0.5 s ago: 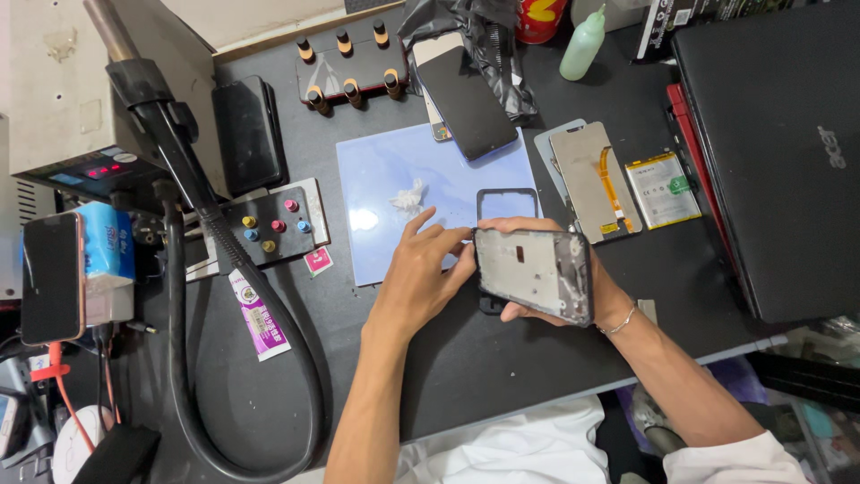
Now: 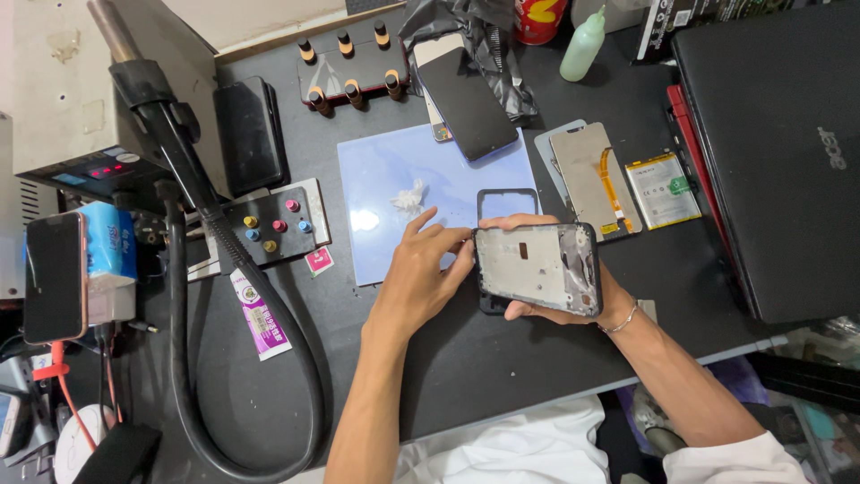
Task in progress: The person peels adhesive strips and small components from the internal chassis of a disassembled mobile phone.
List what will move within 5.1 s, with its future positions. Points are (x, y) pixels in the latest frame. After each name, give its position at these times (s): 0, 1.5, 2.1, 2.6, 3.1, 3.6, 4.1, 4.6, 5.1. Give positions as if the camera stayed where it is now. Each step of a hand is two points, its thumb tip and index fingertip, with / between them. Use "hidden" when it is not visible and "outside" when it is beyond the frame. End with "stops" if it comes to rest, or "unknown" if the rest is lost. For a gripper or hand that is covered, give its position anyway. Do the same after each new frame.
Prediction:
disassembled phone chassis: (536, 269) (541, 263) (532, 275) (535, 270) (532, 274) (540, 266) (523, 283) (531, 273) (541, 263)
right hand: (504, 320)/(505, 230) (510, 318)/(505, 224) (500, 322)/(501, 233) (504, 319)/(504, 225) (501, 322)/(502, 232) (510, 320)/(505, 231) (494, 323)/(490, 246) (501, 324)/(502, 235) (509, 319)/(505, 228)

